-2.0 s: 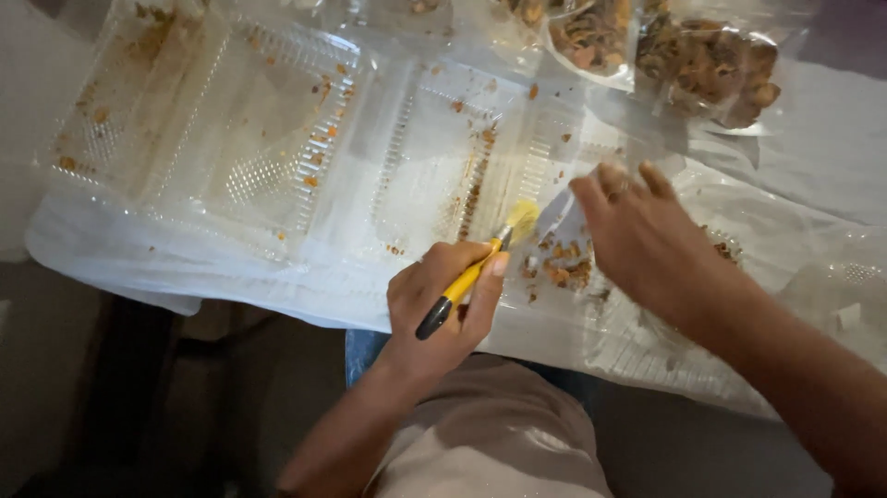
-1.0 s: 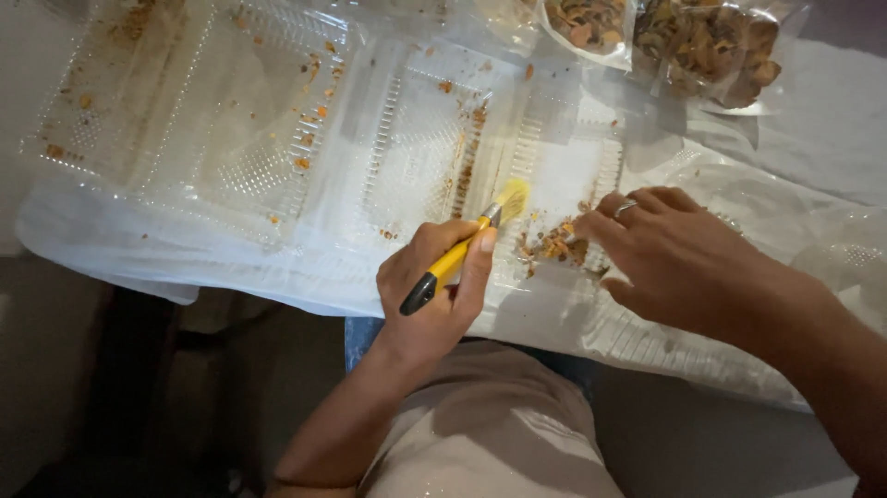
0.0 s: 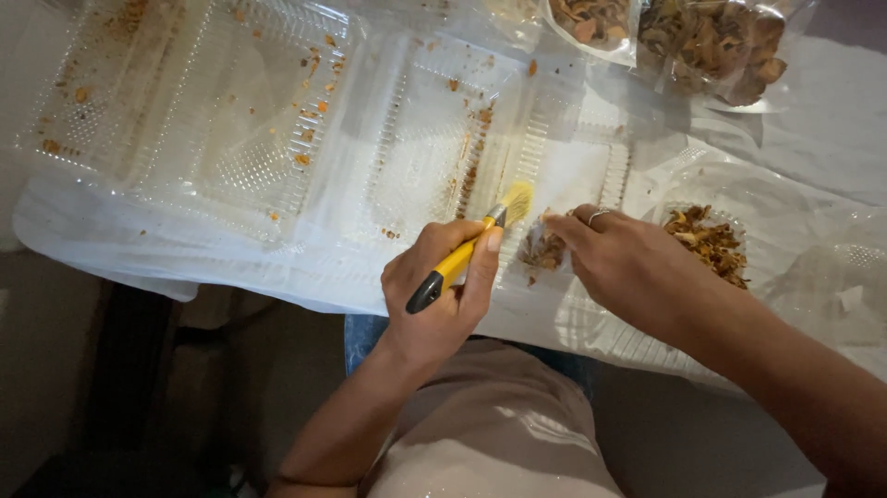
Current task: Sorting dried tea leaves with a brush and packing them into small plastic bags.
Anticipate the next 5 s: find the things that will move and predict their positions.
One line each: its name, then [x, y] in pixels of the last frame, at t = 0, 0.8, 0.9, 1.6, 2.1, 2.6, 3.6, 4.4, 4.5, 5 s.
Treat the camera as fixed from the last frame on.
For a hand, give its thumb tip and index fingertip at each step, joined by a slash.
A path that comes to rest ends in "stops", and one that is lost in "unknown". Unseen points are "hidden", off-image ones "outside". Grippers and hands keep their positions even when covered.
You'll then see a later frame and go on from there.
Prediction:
yellow-handled brush: [473, 246] [471, 247] [469, 246] [472, 252] [497, 297] [501, 303] [445, 265] [460, 270] [463, 271] [508, 316]
pinch of dried leaf bits: [545, 249] [547, 255] [548, 250] [587, 240] [625, 230] [631, 213] hidden hidden hidden hidden
pinch of dried leaf bits: hidden hidden hidden hidden hidden hidden [581, 253] [605, 242] [608, 241] [624, 234]
left hand: [491, 240]/[477, 230] [491, 242]/[478, 234] [488, 241]/[476, 231] [494, 241]/[481, 238] [505, 308]/[494, 284] [513, 307]/[498, 295] [461, 257]/[447, 259] [488, 258]/[477, 260] [492, 258]/[481, 258] [511, 317]/[503, 315]
right hand: [573, 253]/[546, 216] [559, 265]/[536, 223] [556, 278]/[543, 219] [563, 280]/[545, 271] [622, 219]/[611, 214] [624, 203]/[618, 199] [754, 253]/[735, 232] [583, 290]/[549, 270] [566, 279]/[552, 276] [611, 230]/[619, 225]

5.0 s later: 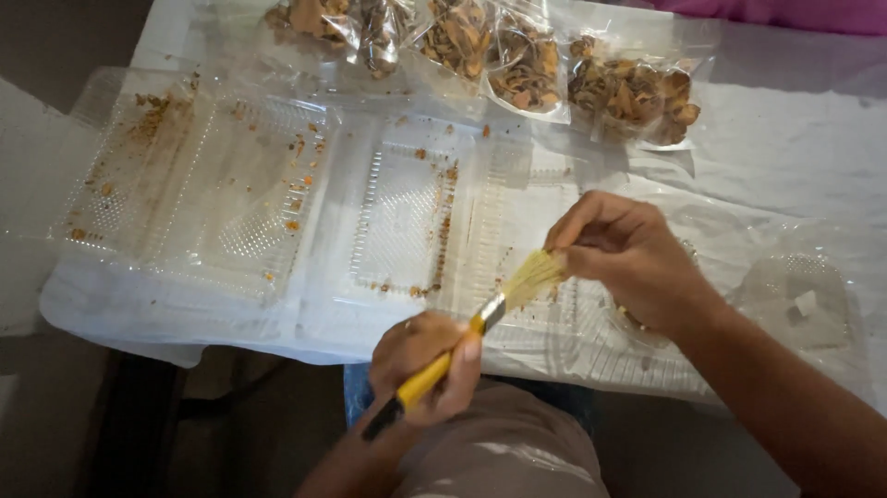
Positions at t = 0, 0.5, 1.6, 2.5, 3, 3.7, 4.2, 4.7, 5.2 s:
yellow-handled brush: [467, 340] [405, 309] [457, 299] [434, 365] [483, 423] [852, 137] [808, 101] [766, 122] [766, 122]
clear rectangular clamshell tray: [468, 228] [468, 228] [475, 240] [455, 296] [506, 333] [867, 99] [811, 123] [778, 128] [778, 128]
clear hinged container with round bowls: [723, 290] [723, 290] [723, 290] [723, 290] [723, 290] [723, 290] [723, 290] [716, 287] [541, 275]
pinch of dried leaf bits: [559, 260] [671, 265] hidden hidden hidden hidden hidden hidden hidden
left hand: [469, 341]/[463, 340] [420, 311]/[412, 298] [459, 324]/[467, 290] [398, 380]/[436, 364] [449, 449]/[483, 428] [824, 143]/[838, 147] [754, 124]/[793, 117] [604, 228]/[629, 214] [409, 218]/[429, 196]
right hand: [553, 258]/[558, 253] [685, 276]/[676, 265] [680, 347]/[696, 348] [561, 402]/[550, 401] [651, 456]/[637, 445] outside outside outside/[881, 255] [706, 285]/[734, 244]

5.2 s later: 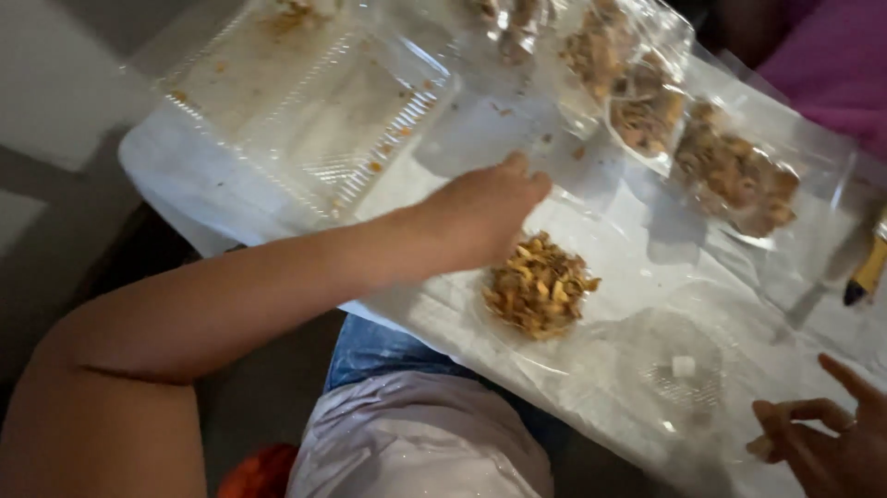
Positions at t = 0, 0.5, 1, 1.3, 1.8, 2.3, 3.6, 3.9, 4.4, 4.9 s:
clear hinged container with round bowls: [603, 328] [534, 294] [569, 299] stops
small clear plastic bag: hidden hidden hidden hidden hidden [539, 65] [715, 322] [708, 339] [702, 345] [690, 332]
left hand: [501, 225]/[526, 213] [439, 178]/[455, 155] [400, 9]/[415, 14] [418, 8]/[432, 10] [544, 48]/[555, 51] [630, 138]/[644, 144] [719, 346]/[664, 336] [717, 338]/[657, 336] [710, 361]/[683, 352] [678, 340]/[666, 336]
right hand: [759, 404]/[804, 375] [694, 372]/[725, 320] [727, 367]/[762, 332] [730, 366]/[756, 332] [726, 367]/[734, 347] [754, 357]/[782, 337] [646, 325]/[749, 271] [645, 337]/[725, 291] [626, 367]/[741, 316] [612, 339]/[784, 272]

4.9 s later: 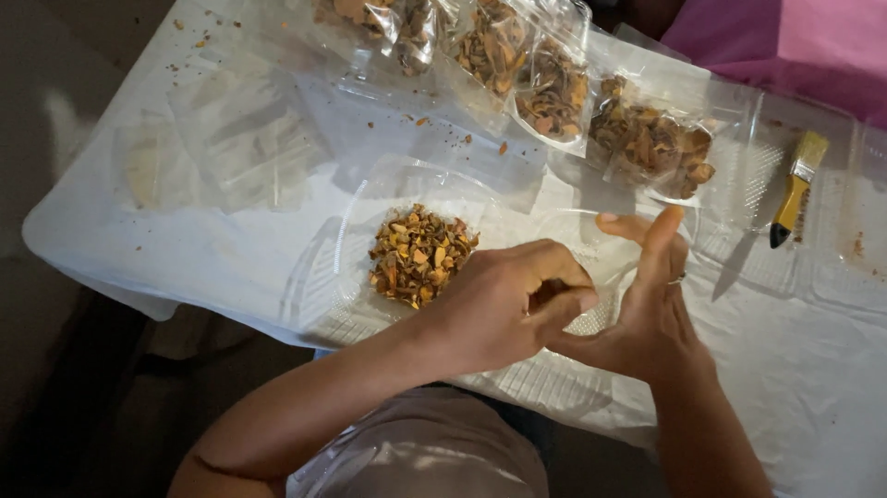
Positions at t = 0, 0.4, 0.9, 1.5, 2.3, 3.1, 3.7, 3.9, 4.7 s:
small clear plastic bag: [603, 290] [606, 313] [596, 329] [596, 302] [589, 304] [599, 290] [575, 296] [566, 287] [572, 279]
left hand: [588, 302]/[580, 300] [603, 315]/[583, 323] [590, 303]/[590, 326] [568, 319]/[577, 324] [549, 297]/[540, 293] [582, 281]/[598, 242] [544, 304]/[565, 251] [534, 306]/[565, 245] [448, 333]/[448, 326]
right hand: [544, 309]/[672, 218] [554, 325]/[607, 277] [545, 363]/[604, 279] [556, 327]/[594, 239] [610, 294]/[630, 344] [542, 324]/[620, 234] [543, 318]/[595, 256] [527, 316]/[585, 249] [553, 302]/[574, 230]

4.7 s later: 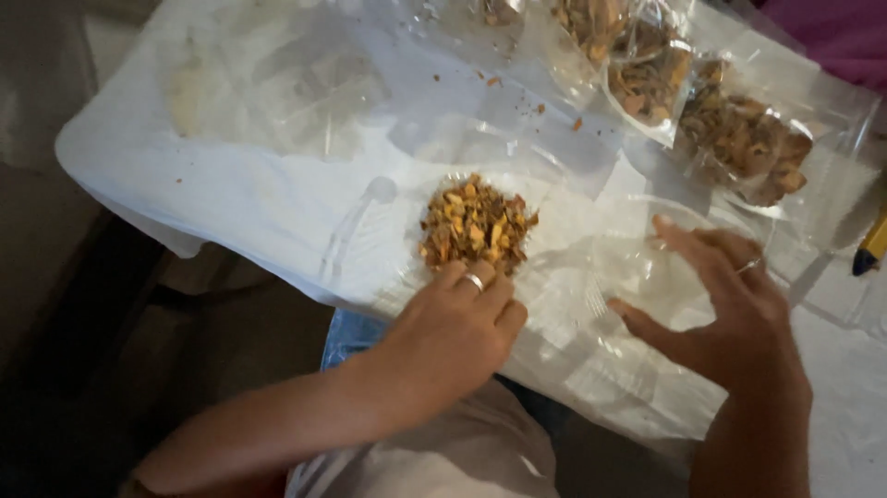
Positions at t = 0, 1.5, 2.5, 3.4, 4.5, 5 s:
small clear plastic bag: [649, 281] [604, 299] [610, 293] [628, 310] [711, 315] [693, 307]
handful of dried leaves: hidden [529, 276] [567, 280] [598, 306] [694, 318] [679, 311]
left hand: [503, 318]/[504, 310] [525, 278]/[545, 271] [572, 290]/[565, 270] [568, 302]/[604, 307] [503, 293]/[503, 249] [493, 277]/[522, 239]
right hand: [618, 300]/[665, 228] [563, 342]/[633, 233] [561, 334]/[649, 224] [583, 353]/[691, 228] [647, 357]/[759, 293] [650, 365]/[730, 325]

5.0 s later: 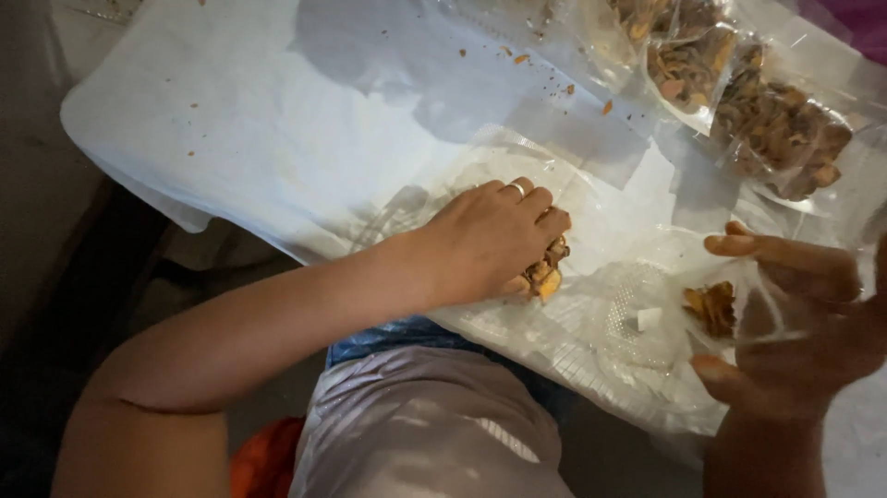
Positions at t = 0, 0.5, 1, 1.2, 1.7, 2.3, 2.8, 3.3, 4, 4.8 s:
small clear plastic bag: [728, 304] [658, 286] [645, 293] [640, 296] [636, 291] [630, 299] [637, 311] [636, 293] [636, 289] [630, 287]
handful of dried leaves: [712, 307] [658, 293] [650, 296] [643, 301] [641, 298] [643, 295] hidden hidden hidden hidden
handful of dried leaves: [547, 263] [540, 280] [596, 272] [594, 294] [592, 287] [586, 300] [612, 301] [607, 288] hidden hidden
left hand: [511, 267]/[544, 228] [516, 248]/[543, 253] [558, 278]/[590, 277] [549, 279]/[622, 248] [538, 292]/[649, 235] [588, 285]/[584, 267] [609, 302]/[581, 278] [509, 270]/[538, 240] [509, 274]/[530, 263] [484, 268]/[504, 260]
right hand: [678, 360]/[770, 324] [606, 334]/[723, 214] [591, 344]/[696, 221] [589, 342]/[704, 229] [584, 343]/[689, 216] [576, 355]/[682, 249] [581, 357]/[650, 255] [586, 348]/[666, 240] [586, 346]/[666, 238] [587, 342]/[681, 223]

